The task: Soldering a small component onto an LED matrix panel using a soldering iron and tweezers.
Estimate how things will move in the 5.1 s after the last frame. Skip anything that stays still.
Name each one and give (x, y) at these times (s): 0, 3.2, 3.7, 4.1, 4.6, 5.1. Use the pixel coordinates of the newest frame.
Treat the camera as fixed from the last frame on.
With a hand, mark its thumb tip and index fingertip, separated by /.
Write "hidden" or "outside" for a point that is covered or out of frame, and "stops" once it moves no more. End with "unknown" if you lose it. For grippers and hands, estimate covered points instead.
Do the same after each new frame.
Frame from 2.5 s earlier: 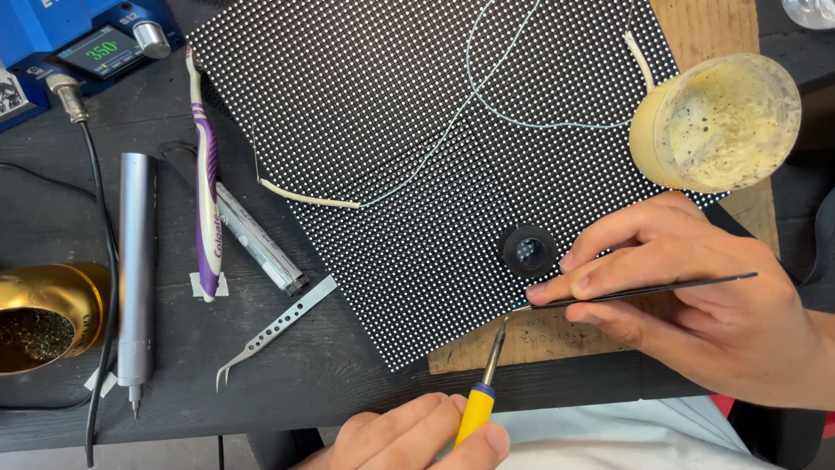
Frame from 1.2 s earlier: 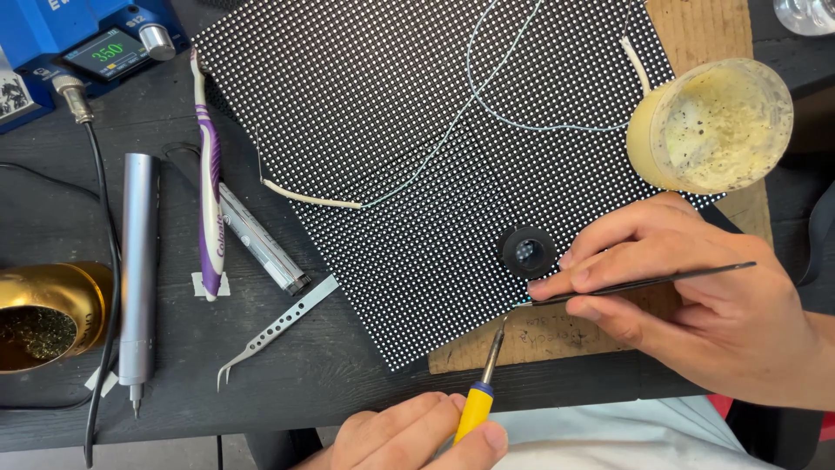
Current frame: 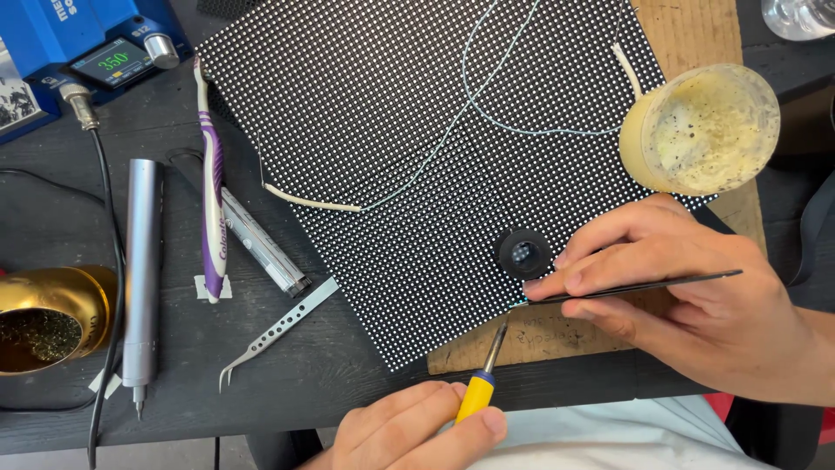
yellow and blue soldering iron: (475, 398) (574, 457) outside outside outside outside
black tweezers: (631, 287) hidden hidden hidden (682, 298) (682, 298)
small blue solder wire spool: hidden hidden hidden hidden (596, 393) (565, 382)
left hand: (473, 424)/(493, 418) outside/(620, 451) outside outside outside/(239, 402) (346, 463)/(357, 426)

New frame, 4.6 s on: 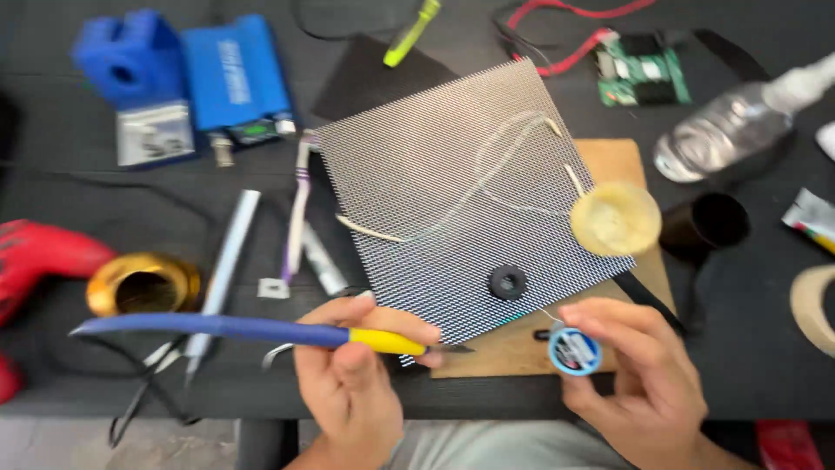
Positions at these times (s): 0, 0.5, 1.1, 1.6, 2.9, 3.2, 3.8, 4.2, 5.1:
yellow and blue soldering iron: (320, 336) (396, 365) (413, 358) (421, 351) stops
small blue solder wire spool: (574, 350) (554, 351) (545, 346) stops
left hand: (349, 354)/(366, 311) (424, 359)/(430, 341) (439, 353)/(444, 339) (443, 344)/(449, 334) stops
right hand: (568, 361)/(586, 324) (556, 358)/(554, 326) (546, 357)/(548, 324) (544, 352)/(549, 322) stops

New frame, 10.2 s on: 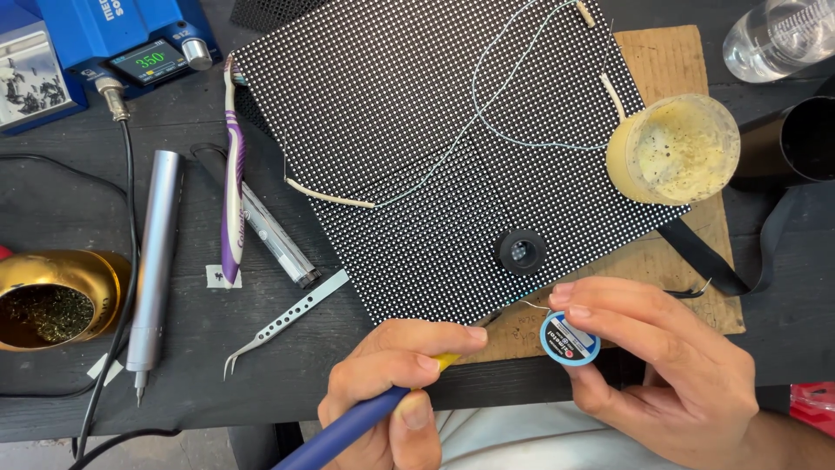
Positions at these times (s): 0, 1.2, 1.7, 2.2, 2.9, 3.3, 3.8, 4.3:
yellow and blue soldering iron: (381, 403) hidden outside outside outside (283, 407) (416, 426) (452, 396)
black tweezers: (677, 294) (677, 294) (677, 294) (677, 294) (733, 308) (689, 307) (614, 277) (598, 273)
small blue solder wire spool: (570, 337) outside hidden hidden outside outside hidden hidden
left hand: (414, 399)/(425, 369) (261, 293)/(225, 273) outside outside outside (270, 456)/(268, 368) (408, 468)/(398, 451) (421, 447)/(470, 388)
right hand: (567, 351)/(575, 312) outside unknown

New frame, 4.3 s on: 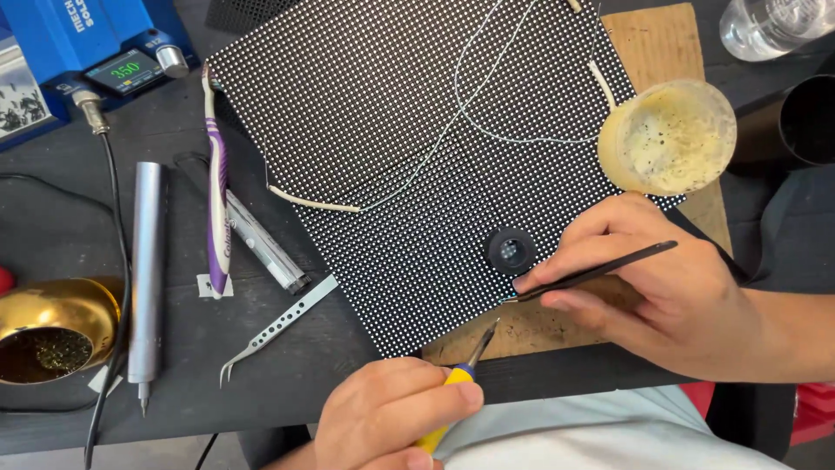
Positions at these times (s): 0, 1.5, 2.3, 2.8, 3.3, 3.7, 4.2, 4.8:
yellow and blue soldering iron: (446, 402) (457, 387) (457, 389) (461, 390) (477, 386) (490, 383) stops
left hand: (415, 458)/(466, 392) (432, 442)/(468, 382) (431, 438)/(476, 387) (433, 444)/(475, 386) (470, 429)/(495, 392) (486, 402)/(510, 389) (491, 400)/(513, 386) (494, 396)/(514, 389)

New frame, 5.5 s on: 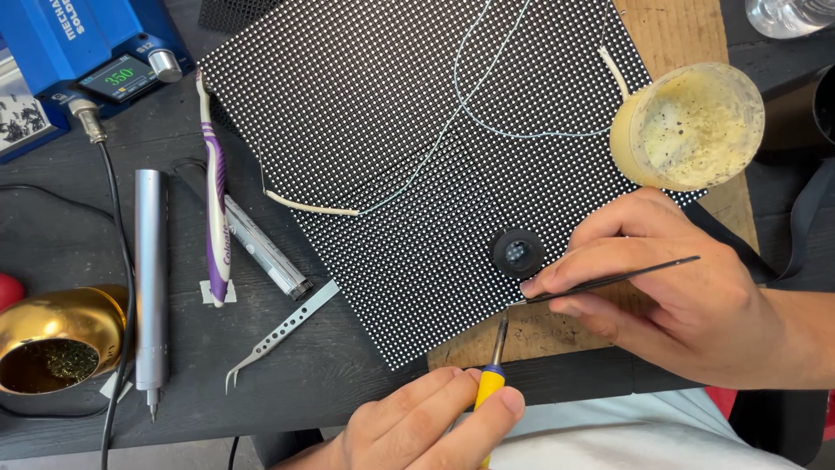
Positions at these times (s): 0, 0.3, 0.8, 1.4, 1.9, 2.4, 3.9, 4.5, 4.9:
left hand: (489, 406)/(511, 398) (490, 407)/(511, 399) (491, 407)/(512, 396) (497, 405)/(512, 405) (495, 406)/(510, 406) (497, 407)/(511, 408) (495, 411)/(513, 407) (492, 415)/(516, 399) (492, 426)/(518, 402)

